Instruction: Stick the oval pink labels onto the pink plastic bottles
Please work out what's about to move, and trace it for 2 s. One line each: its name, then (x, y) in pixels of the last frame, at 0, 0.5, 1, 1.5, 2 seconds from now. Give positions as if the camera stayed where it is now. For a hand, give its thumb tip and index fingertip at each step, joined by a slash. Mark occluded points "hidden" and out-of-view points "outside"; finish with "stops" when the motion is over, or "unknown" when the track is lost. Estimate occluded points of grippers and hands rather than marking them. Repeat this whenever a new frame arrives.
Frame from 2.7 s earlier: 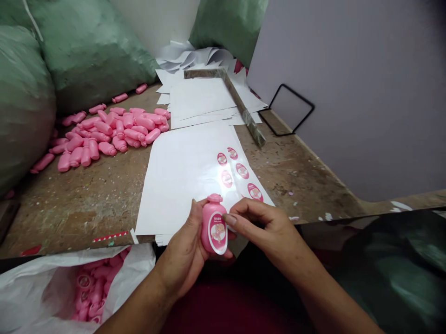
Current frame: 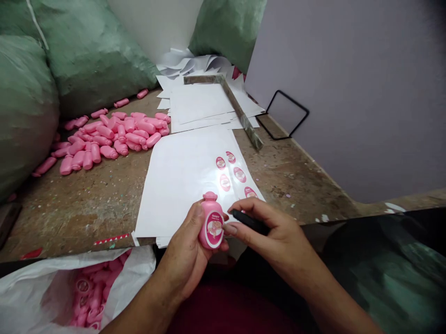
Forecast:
black pen-like knife: (249, 222) (246, 214) (243, 213) (241, 213) (254, 211)
left hand: (200, 202)/(214, 199) (205, 200)/(220, 199) (202, 198)/(219, 199) (212, 205)/(221, 201) (234, 232)/(227, 208)
right hand: (226, 221)/(227, 218) (224, 220)/(227, 223) (219, 218)/(223, 225) (217, 218)/(227, 228) (230, 213)/(237, 217)

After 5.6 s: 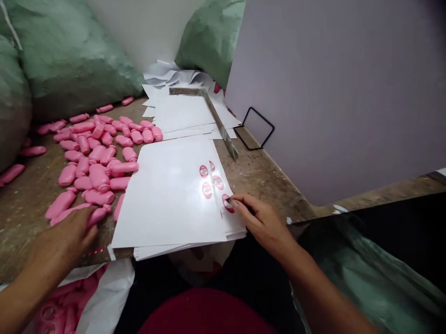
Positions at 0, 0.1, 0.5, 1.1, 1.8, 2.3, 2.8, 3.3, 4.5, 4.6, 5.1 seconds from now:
pink plastic bottle: (96, 216) (88, 210) (194, 201) (204, 207) (206, 208) (206, 209) (194, 191) (187, 182) (199, 219) stops
oval pink label: (207, 190) (207, 190) (207, 190) (207, 190) (207, 190) (207, 190) (207, 190) (206, 193) (202, 223) stops
black pen-like knife: (235, 202) (235, 207) (229, 193) (223, 190) (225, 188) (222, 190) (225, 189) (218, 198) (222, 210) stops
left hand: (94, 220)/(90, 219) (97, 217)/(92, 212) (189, 207)/(201, 200) (194, 209)/(211, 197) (194, 210)/(212, 199) (195, 212)/(211, 199) (198, 194)/(205, 192) (197, 183)/(196, 182) (184, 194)/(203, 196) (183, 195)/(204, 196) (187, 193)/(206, 195)
right hand: (231, 200)/(224, 203) (227, 204)/(220, 205) (220, 192)/(217, 192) (218, 186)/(217, 189) (218, 185)/(215, 187) (216, 187)/(215, 191) (217, 186)/(215, 187) (212, 198)/(207, 192) (206, 211)/(214, 197) stops

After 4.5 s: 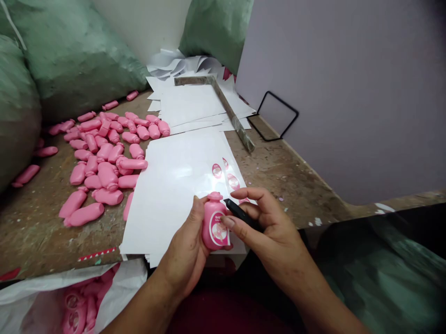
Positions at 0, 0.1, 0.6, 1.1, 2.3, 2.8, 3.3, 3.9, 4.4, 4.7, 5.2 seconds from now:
pink plastic bottle: (215, 223) (214, 222) (215, 221) (218, 222) (154, 254) hidden hidden hidden hidden hidden hidden
pink plastic bottle: (85, 214) (85, 214) (85, 214) (85, 214) (85, 214) (92, 213) (133, 182) (200, 153) (202, 158) (203, 158) (198, 158)
oval pink label: (220, 229) (219, 229) (220, 226) (224, 226) (145, 259) hidden hidden hidden hidden hidden hidden
black pen-like knife: (242, 214) (241, 214) (241, 211) (243, 210) (247, 205) (242, 187) (238, 169) (231, 165) (230, 167) (229, 166) (228, 179)
left hand: (197, 195)/(218, 196) (196, 196)/(219, 197) (201, 194)/(221, 195) (222, 207)/(228, 198) (159, 260)/(169, 235) (89, 218)/(98, 204) (138, 183)/(136, 173) (207, 153)/(206, 147) (212, 157)/(210, 152) (215, 158)/(211, 152) (209, 156)/(206, 152)
right hand: (223, 215)/(231, 198) (223, 214)/(231, 197) (224, 212)/(231, 196) (227, 210)/(227, 202) (224, 210)/(232, 200) (237, 192)/(234, 190) (228, 167)/(224, 171) (228, 164)/(225, 167) (227, 164)/(225, 168) (225, 165)/(223, 167) (220, 179)/(214, 172)

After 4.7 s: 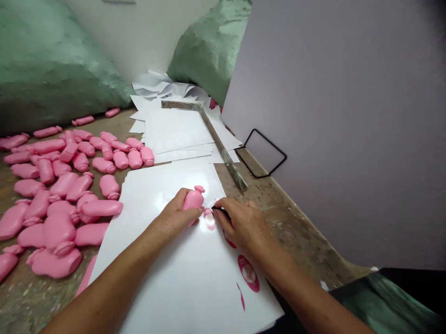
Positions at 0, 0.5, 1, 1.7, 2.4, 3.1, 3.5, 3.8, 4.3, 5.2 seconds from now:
pink plastic bottle: (193, 203) (187, 202) (191, 242) outside outside outside outside outside outside outside
oval pink label: (210, 220) (209, 217) (238, 289) outside outside outside outside outside outside outside
black pen-like knife: (222, 211) (222, 232) (270, 277) outside outside outside outside outside (269, 329) (260, 333)
left hand: (208, 208)/(202, 195) (201, 204)/(196, 193) (210, 247)/(201, 221) outside/(218, 298) outside/(218, 300) (200, 324)/(224, 312) outside/(232, 318) outside/(231, 317) outside/(222, 309) outside/(211, 318)
right hand: (217, 209)/(215, 211) (213, 233)/(206, 220) (238, 278)/(242, 262) outside outside/(230, 328) outside/(220, 302) outside/(221, 309) outside/(220, 307) (247, 324)/(238, 298) outside/(232, 328)

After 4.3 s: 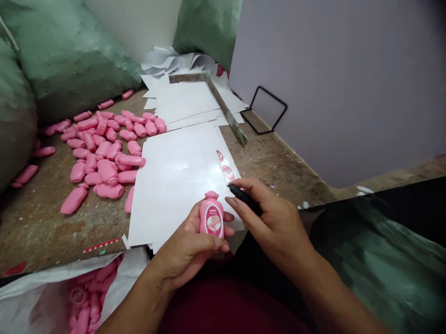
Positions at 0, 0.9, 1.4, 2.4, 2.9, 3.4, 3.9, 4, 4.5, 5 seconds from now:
pink plastic bottle: (212, 219) (201, 224) hidden hidden hidden hidden hidden hidden hidden hidden
pink plastic bottle: (130, 199) (130, 199) (130, 199) (131, 201) (136, 202) (124, 202) (110, 202) (116, 195) (180, 186) (177, 183)
oval pink label: (213, 222) (202, 226) hidden hidden hidden hidden hidden hidden hidden hidden
black pen-like knife: (245, 199) (238, 199) (234, 194) outside hidden (206, 109) (202, 120) (205, 116) (216, 206) (210, 202)
white label backing sheet: (183, 183) (183, 183) (183, 183) (189, 69) outside (181, 91) (177, 103) (177, 99) (180, 104) (180, 104)
left hand: (227, 245)/(218, 202) (216, 232)/(210, 203) (55, 283)/(54, 258) (129, 196)/(128, 188) (136, 203)/(138, 192) unknown
right hand: (232, 198)/(228, 190) (219, 200)/(222, 203) (213, 199)/(219, 198) unknown

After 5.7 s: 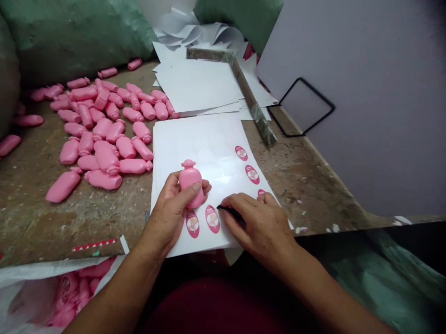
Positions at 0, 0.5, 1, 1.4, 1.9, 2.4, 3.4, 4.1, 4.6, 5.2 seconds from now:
pink plastic bottle: (191, 185) (190, 187) (214, 220) (214, 220) (215, 219) (210, 216) (44, 301) hidden hidden hidden
pink plastic bottle: (104, 179) (104, 179) (104, 179) (104, 179) (104, 179) (104, 179) (104, 179) (93, 182) (176, 195) (175, 194)
oval pink label: (213, 219) (231, 221) (220, 230) (218, 226) (218, 225) (215, 222) hidden hidden hidden hidden
black pen-like knife: (232, 213) (264, 208) (260, 220) (258, 217) (256, 216) (255, 221) (249, 195) (218, 219) (214, 215) (213, 213)
left hand: (202, 182)/(194, 177) (203, 185)/(194, 175) (194, 188)/(221, 193) (196, 189)/(220, 192) (203, 196)/(219, 192) (231, 229)/(216, 196) (63, 290)/(74, 258) (105, 185)/(108, 173) (186, 195)/(180, 181) (181, 192)/(176, 178)
right hand: (225, 207)/(224, 211) (232, 208)/(243, 217) (227, 215)/(232, 223) (226, 211)/(235, 223) (226, 211)/(234, 223) (224, 212)/(231, 225) (247, 195)/(243, 201) (212, 213)/(208, 215) (207, 209)/(206, 212) (205, 206)/(205, 210)

